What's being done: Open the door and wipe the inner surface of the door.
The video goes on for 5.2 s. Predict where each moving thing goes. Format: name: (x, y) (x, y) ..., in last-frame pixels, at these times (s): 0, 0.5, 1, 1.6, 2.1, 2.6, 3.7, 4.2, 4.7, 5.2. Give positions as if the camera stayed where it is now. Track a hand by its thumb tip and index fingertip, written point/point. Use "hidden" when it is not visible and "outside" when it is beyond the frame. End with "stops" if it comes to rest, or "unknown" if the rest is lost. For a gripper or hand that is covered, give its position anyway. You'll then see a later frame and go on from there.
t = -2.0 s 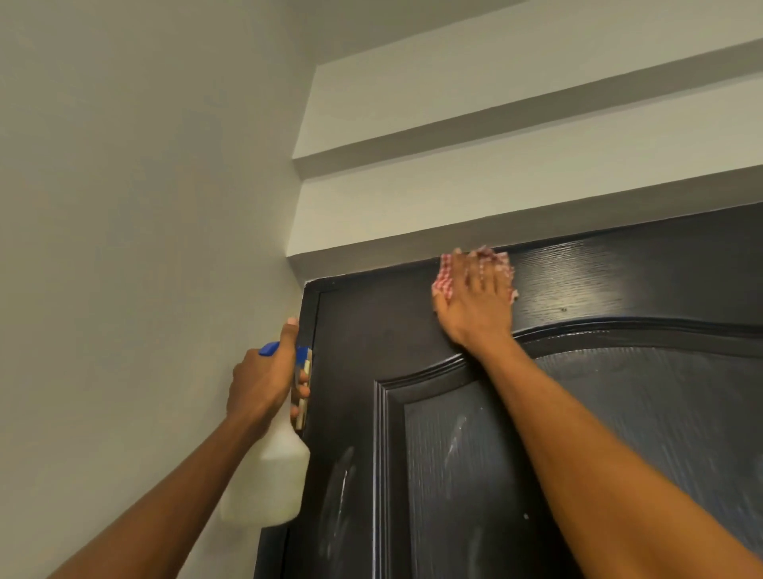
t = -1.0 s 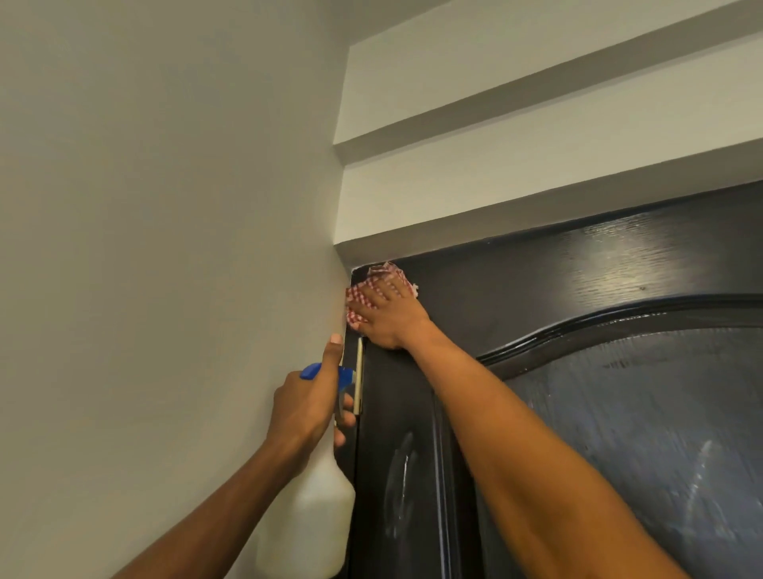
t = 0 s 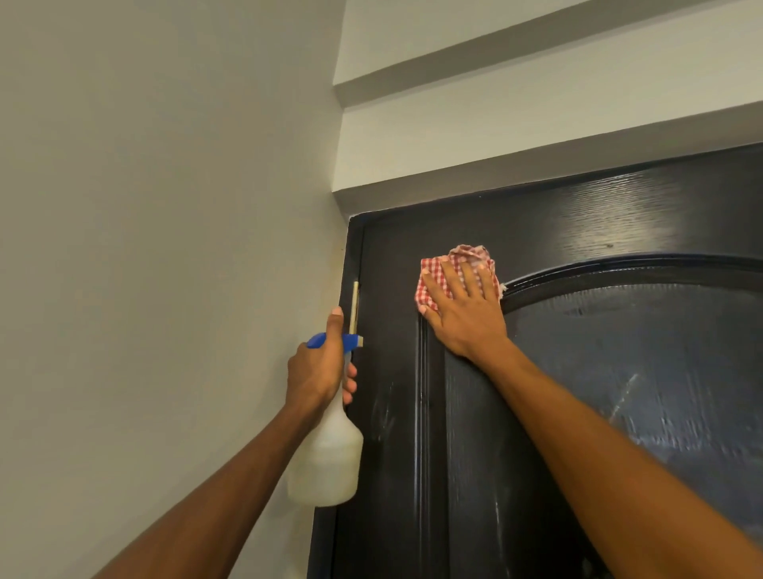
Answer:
white spray bottle with blue nozzle: (329, 435) (292, 491) (277, 485) (291, 479) (315, 452) (359, 419) (351, 447) (357, 461) (377, 461) (425, 467)
red and white checkered cloth: (458, 278) (390, 336) (453, 284) (368, 401) (581, 267) (513, 340) (445, 406) (481, 321) (668, 288) (484, 328)
left hand: (332, 312)/(351, 358) (314, 348)/(327, 392) (308, 330)/(320, 380) (318, 327)/(327, 381) (335, 307)/(351, 351) (361, 284)/(383, 334) (366, 312)/(384, 357) (376, 311)/(393, 357) (396, 314)/(413, 358) (431, 317)/(449, 362)
right hand: (423, 302)/(428, 267) (358, 368)/(360, 326) (429, 300)/(432, 267) (353, 448)/(334, 407) (544, 279)/(571, 248) (481, 370)/(501, 328) (437, 455)/(421, 412) (453, 358)/(458, 317) (625, 306)/(650, 275) (459, 367)/(456, 327)

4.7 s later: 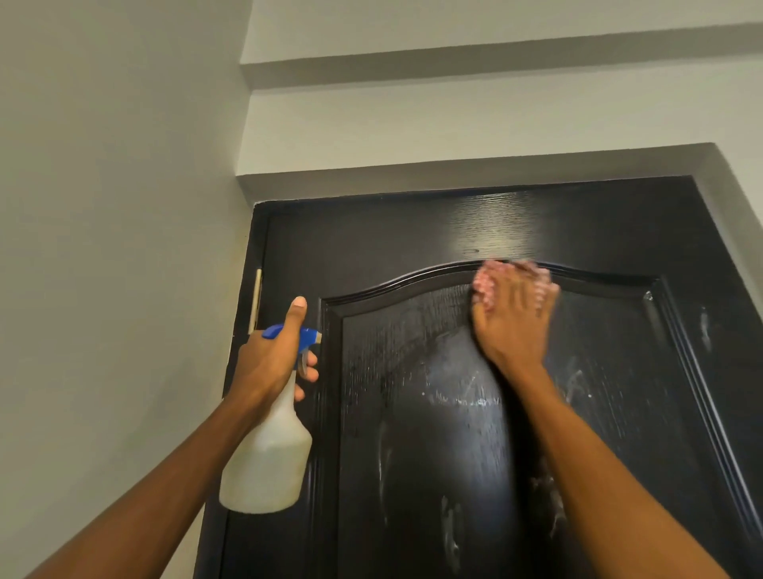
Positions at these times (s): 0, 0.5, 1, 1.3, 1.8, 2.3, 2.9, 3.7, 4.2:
white spray bottle with blue nozzle: (274, 436) (319, 437) (428, 435) (506, 427) (624, 444) (646, 460) (640, 499) (567, 539) (623, 555)
red and white checkered cloth: (513, 285) (379, 315) (614, 300) (694, 294) (718, 368) (736, 304) (705, 359) (660, 314) (675, 469)
left hand: (297, 301)/(313, 341) (330, 305)/(345, 345) (431, 305)/(447, 348) (507, 295)/(525, 340) (616, 306)/(626, 351) (623, 321)/(641, 365) (612, 340)/(627, 392) (539, 371)/(552, 419) (605, 370)/(613, 418)
right hand: (484, 299)/(503, 275) (355, 350)/(355, 315) (590, 313)/(593, 286) (667, 304)/(680, 276) (693, 399)/(684, 357) (693, 313)/(715, 282) (663, 370)/(682, 336) (619, 330)/(634, 295) (682, 513)/(644, 463)

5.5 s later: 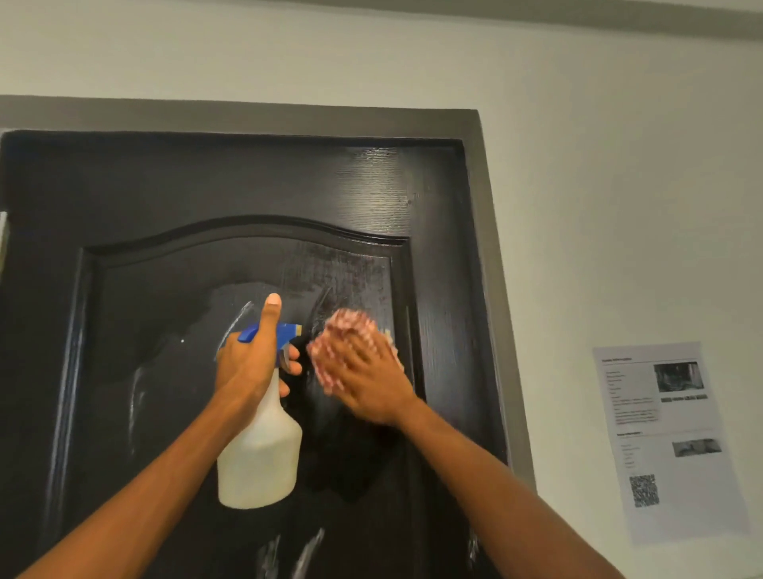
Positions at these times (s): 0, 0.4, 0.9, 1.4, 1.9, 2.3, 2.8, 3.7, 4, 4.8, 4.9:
white spray bottle with blue nozzle: (265, 432) (167, 487) (123, 517) (72, 495) (28, 491) outside outside outside outside outside outside
red and white checkered cloth: (351, 349) (378, 290) (270, 457) (218, 418) (322, 253) (157, 535) (216, 297) (91, 392) (51, 504) outside outside
left hand: (273, 298)/(297, 339) (184, 337)/(218, 374) (149, 360)/(185, 396) (99, 346)/(136, 388) (51, 346)/(98, 383) outside/(44, 409) outside outside outside outside outside
right hand: (331, 385)/(321, 346) (345, 312)/(361, 274) (277, 493)/(249, 468) (203, 456)/(190, 415) (281, 258)/(314, 233) outside/(126, 554) (169, 320)/(198, 279) (54, 427)/(60, 380) (47, 543)/(26, 514) outside outside

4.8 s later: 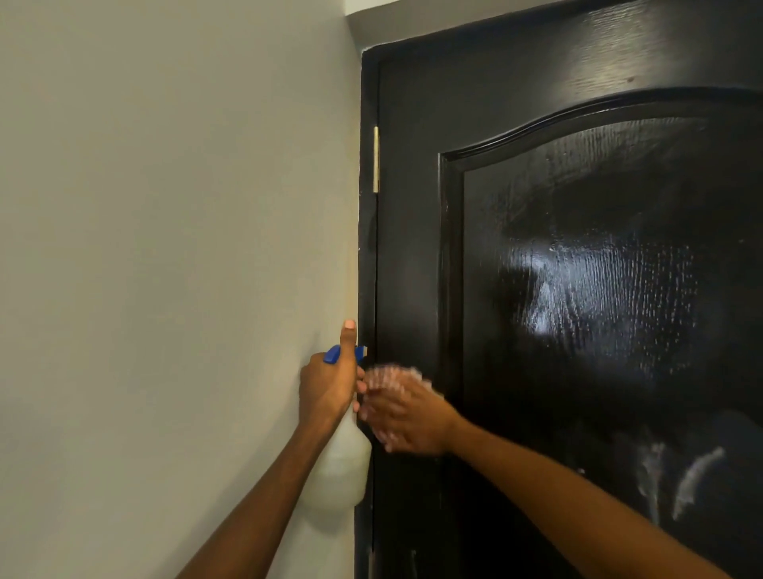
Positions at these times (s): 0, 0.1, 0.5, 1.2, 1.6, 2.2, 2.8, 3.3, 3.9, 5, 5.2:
white spray bottle with blue nozzle: (342, 444) (335, 457) (342, 488) (368, 578) outside outside outside outside outside outside outside
red and white checkered cloth: (392, 402) (407, 466) (450, 221) (463, 466) (466, 387) (413, 570) (407, 421) outside outside outside outside
left hand: (347, 324)/(362, 372) (339, 334)/(356, 378) (341, 364)/(360, 403) (371, 441)/(386, 483) (360, 481)/(379, 525) outside (356, 578)/outside outside outside outside (420, 559)/outside
right hand: (389, 440)/(369, 408) (424, 507)/(396, 485) (424, 248)/(434, 212) (469, 505)/(444, 471) (448, 421)/(444, 380) outside/(392, 563) (397, 454)/(389, 411) outside outside outside outside

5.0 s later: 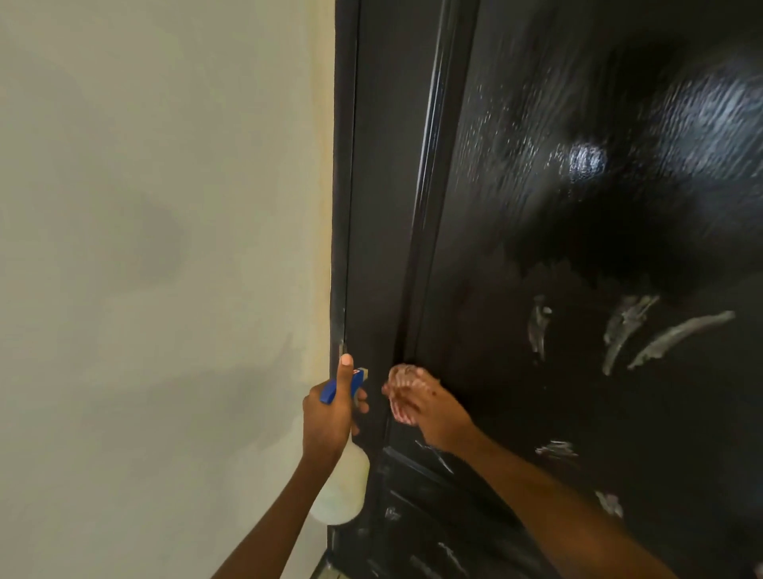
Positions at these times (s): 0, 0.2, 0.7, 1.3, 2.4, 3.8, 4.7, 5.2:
white spray bottle with blue nozzle: (343, 463) (349, 451) (357, 351) (354, 300) (405, 396) (550, 409) (710, 409) (755, 435)
red and white checkered cloth: (407, 392) (407, 383) (457, 95) (433, 228) (484, 351) outside hidden hidden
left hand: (341, 365)/(360, 382) (352, 352)/(370, 371) (358, 235)/(383, 268) (359, 166)/(385, 215) (426, 282)/(443, 317) (606, 285)/(604, 343) outside outside
right hand: (419, 420)/(391, 387) (416, 413)/(391, 384) (445, 141)/(440, 86) (434, 273)/(414, 227) (480, 389)/(461, 346) outside unknown

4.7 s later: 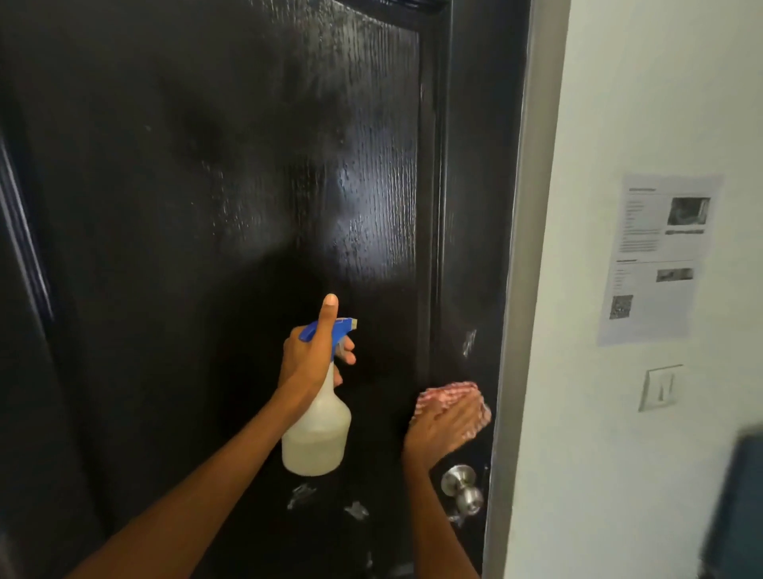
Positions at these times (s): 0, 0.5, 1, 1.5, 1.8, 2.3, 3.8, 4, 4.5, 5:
white spray bottle with blue nozzle: (320, 412) (353, 414) (346, 410) (350, 419) (323, 480) (256, 561) outside outside outside outside
red and white checkered cloth: hidden hidden (436, 304) (436, 360) (424, 438) (370, 407) (284, 486) (237, 534) (186, 548) (224, 502)
left hand: (333, 302)/(352, 343) (363, 314)/(379, 354) (349, 312)/(368, 349) (351, 314)/(369, 350) (322, 369)/(344, 404) (244, 450)/(273, 473) outside outside outside outside

